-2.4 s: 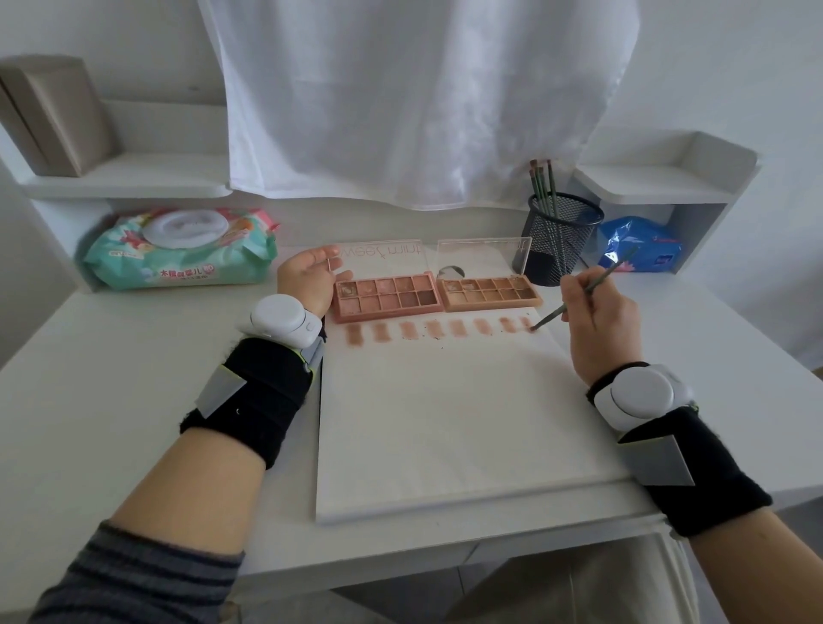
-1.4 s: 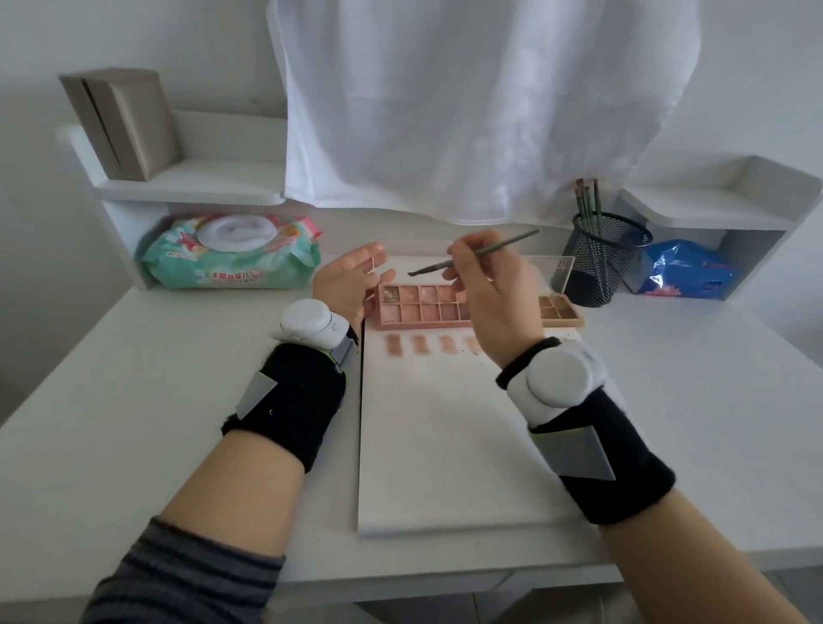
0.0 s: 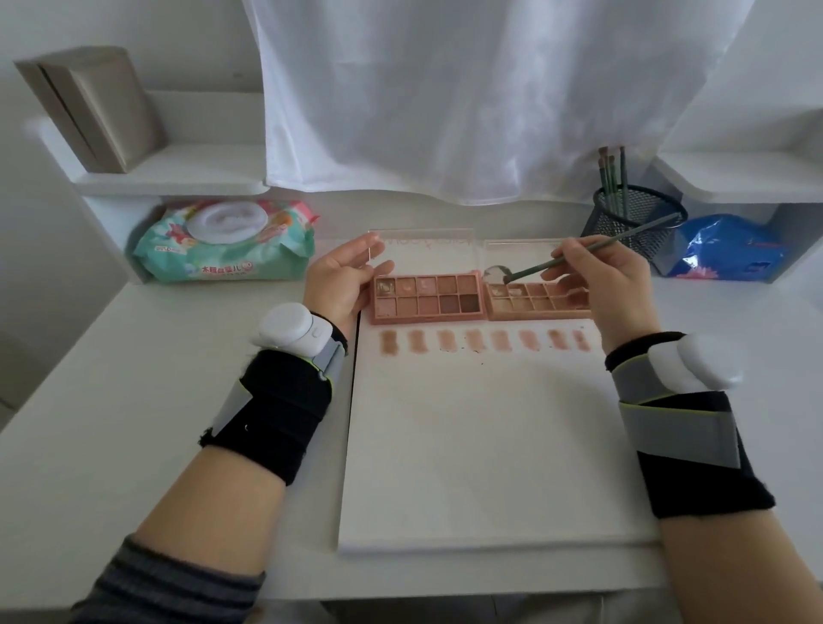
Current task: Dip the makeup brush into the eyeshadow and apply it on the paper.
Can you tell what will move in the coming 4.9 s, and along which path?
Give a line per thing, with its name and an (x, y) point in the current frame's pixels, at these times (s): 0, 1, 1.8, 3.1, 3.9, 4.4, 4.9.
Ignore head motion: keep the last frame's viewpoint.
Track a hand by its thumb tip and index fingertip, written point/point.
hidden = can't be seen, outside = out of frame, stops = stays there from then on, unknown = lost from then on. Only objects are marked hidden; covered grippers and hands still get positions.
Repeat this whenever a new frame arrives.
green makeup brush: (590, 247) (588, 265) (587, 262) (570, 244) (475, 232) (451, 243) (448, 241)
left hand: (370, 273)/(380, 236) (382, 271)/(389, 240) stops
right hand: (564, 240)/(555, 253) (568, 255)/(569, 261) (561, 255)/(561, 261) (565, 225)/(543, 248) (458, 226)/(457, 239) (433, 238)/(432, 253) (433, 238)/(430, 252)

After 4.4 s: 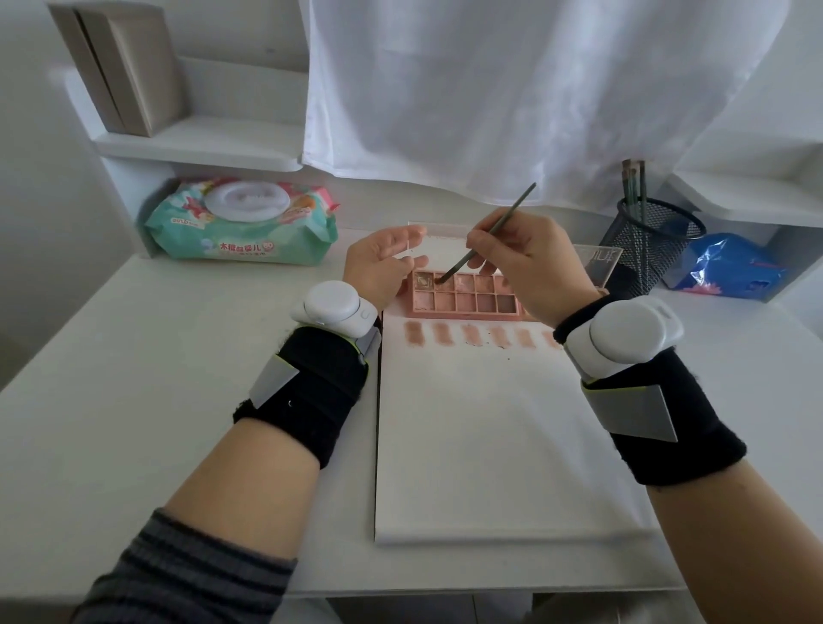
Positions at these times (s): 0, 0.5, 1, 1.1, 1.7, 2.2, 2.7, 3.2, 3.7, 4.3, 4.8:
green makeup brush: (487, 234) (486, 232) (489, 232) (489, 236) (494, 236) (508, 240) (498, 268) (455, 318) (463, 331) (463, 319) (460, 319)
left hand: (405, 266)/(416, 237) (406, 265)/(416, 233) (407, 266)/(417, 236) (407, 265)/(415, 236) (407, 268)/(419, 233) (412, 267)/(416, 234) (402, 270)/(420, 239) (401, 272)/(416, 241) (389, 271)/(403, 240) stops
right hand: (469, 228)/(468, 243) (469, 229)/(467, 241) (473, 227)/(468, 240) (469, 228)/(467, 246) (474, 224)/(474, 245) (498, 225)/(491, 244) (489, 249)/(485, 275) (437, 306)/(433, 322) (447, 318)/(438, 338) (450, 305)/(444, 330) (444, 311)/(439, 334)

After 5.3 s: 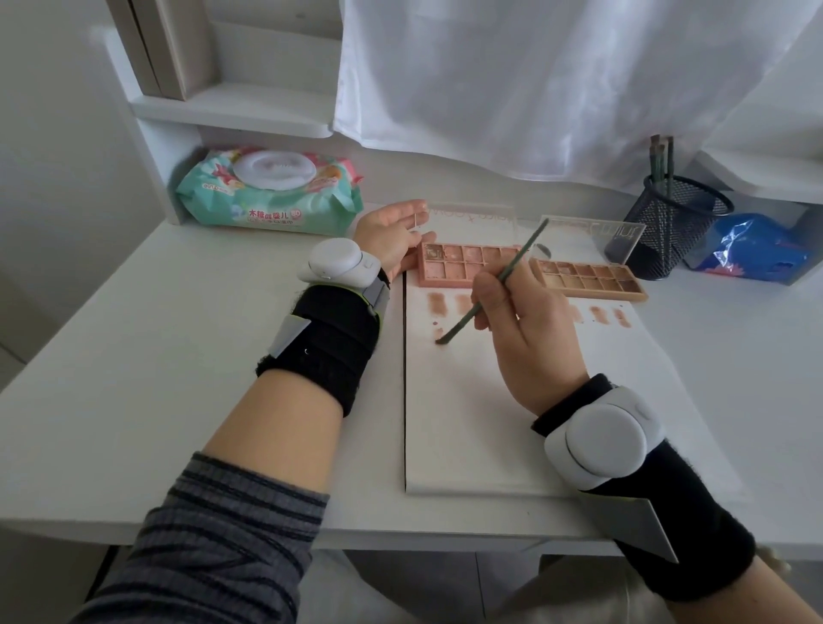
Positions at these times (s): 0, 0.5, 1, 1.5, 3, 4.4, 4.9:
green makeup brush: (494, 283) (504, 275) (506, 274) (506, 269) (505, 278) (489, 285) (505, 281)
right hand: (482, 274)/(475, 295) (489, 266)/(480, 288) (489, 263)/(481, 286) (492, 258)/(483, 277) (492, 267)/(484, 293) (475, 275)/(471, 300) (490, 272)/(478, 295)

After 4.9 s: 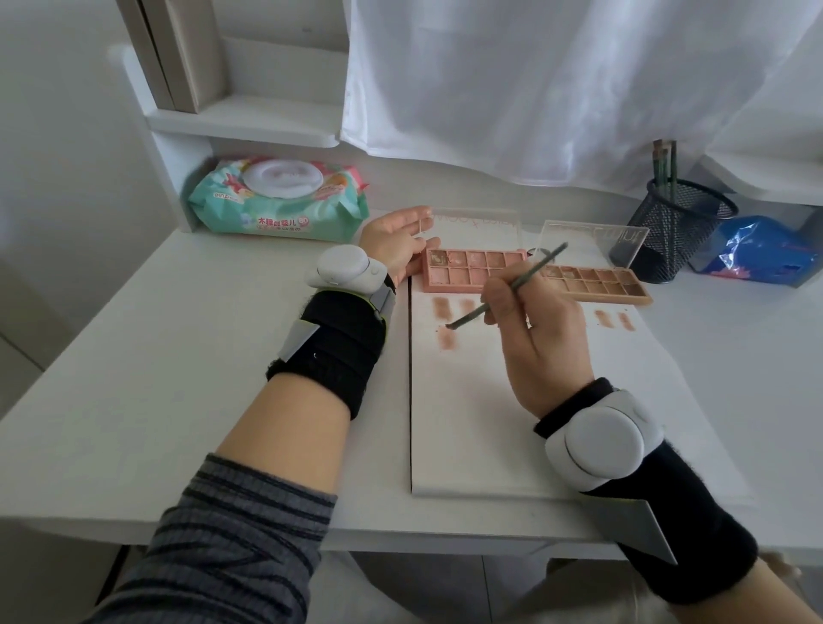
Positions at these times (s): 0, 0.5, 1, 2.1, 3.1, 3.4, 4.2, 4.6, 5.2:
green makeup brush: (508, 286) (566, 207) (502, 248) (503, 248) (523, 305) (530, 310) (531, 279) stops
left hand: (416, 250)/(428, 217) (422, 248)/(433, 207) (425, 242)/(435, 202) (428, 245)/(438, 201) (419, 251)/(431, 217) stops
right hand: (493, 277)/(482, 299) (550, 196)/(539, 204) (494, 239)/(480, 248) (491, 238)/(483, 248) (516, 290)/(511, 312) (525, 292)/(518, 321) (521, 262)/(516, 293) stops

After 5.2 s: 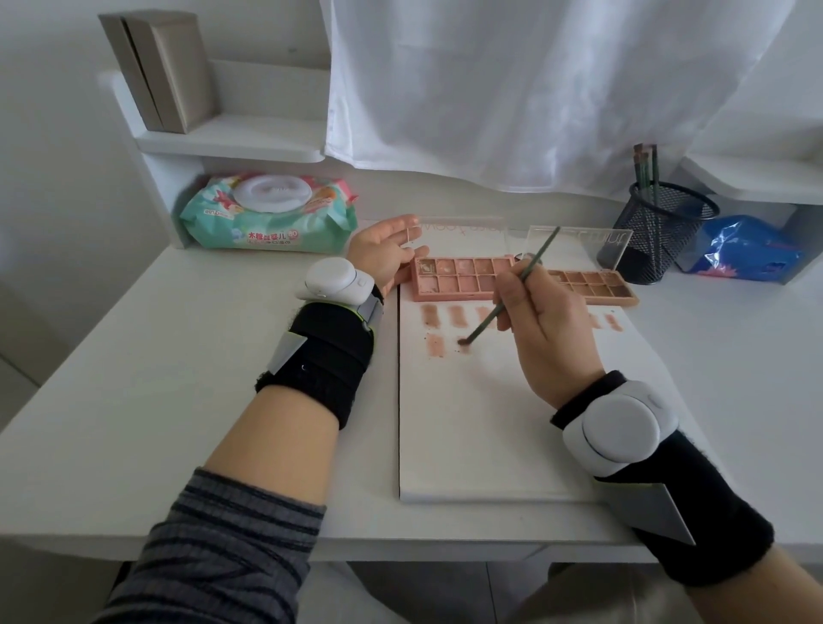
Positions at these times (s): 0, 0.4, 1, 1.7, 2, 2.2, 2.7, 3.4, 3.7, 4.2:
green makeup brush: (512, 287) (514, 292) (513, 290) (506, 290) (507, 286) (509, 293) (522, 283) (472, 257) (471, 259) (489, 254)
right hand: (503, 270)/(498, 301) (507, 267)/(504, 304) (504, 268)/(501, 302) (502, 273)/(494, 303) (500, 269)/(495, 300) (507, 272)/(497, 305) (516, 263)/(507, 296) (464, 249)/(451, 252) (465, 255)/(455, 261) (481, 241)/(468, 259)

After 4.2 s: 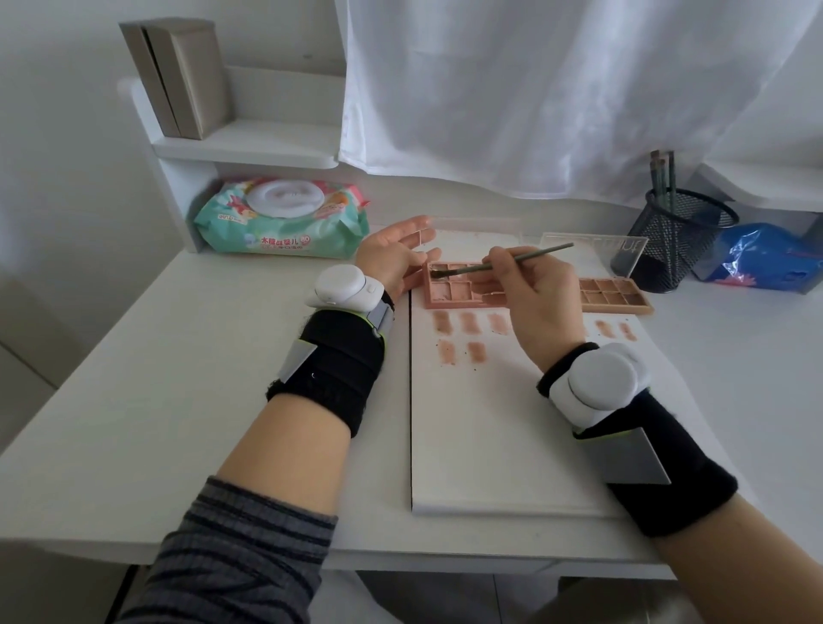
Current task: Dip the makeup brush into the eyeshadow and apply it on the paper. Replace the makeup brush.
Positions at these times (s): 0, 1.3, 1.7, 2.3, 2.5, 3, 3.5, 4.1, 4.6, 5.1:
green makeup brush: (503, 261) (538, 316) (645, 261) (535, 276) (531, 287) (560, 258) (761, 132) (687, 207) hidden hidden
pink eyeshadow palette with clear lid: (475, 286) (478, 284) (482, 287) (495, 289) (492, 289) (515, 281) stops
thin green makeup brush: hidden hidden hidden hidden hidden hidden hidden hidden (676, 215) (705, 143)
left hand: (417, 267)/(431, 224) (418, 266)/(396, 225) (414, 262)/(425, 226) (460, 297)/(458, 294) (466, 297)/(460, 287) (523, 244)/(517, 260) (577, 256)/(582, 233) (549, 250)/(567, 251) (541, 249)/(555, 250) (510, 246)/(527, 251)
right hand: (494, 248)/(481, 267) (534, 297)/(521, 326) (639, 248)/(619, 243) (528, 282)/(517, 272) (527, 287)/(519, 282) (574, 266)/(541, 230) (730, 154)/(723, 145) (701, 208)/(691, 217) (690, 193)/(682, 197) (710, 101)/(710, 106)

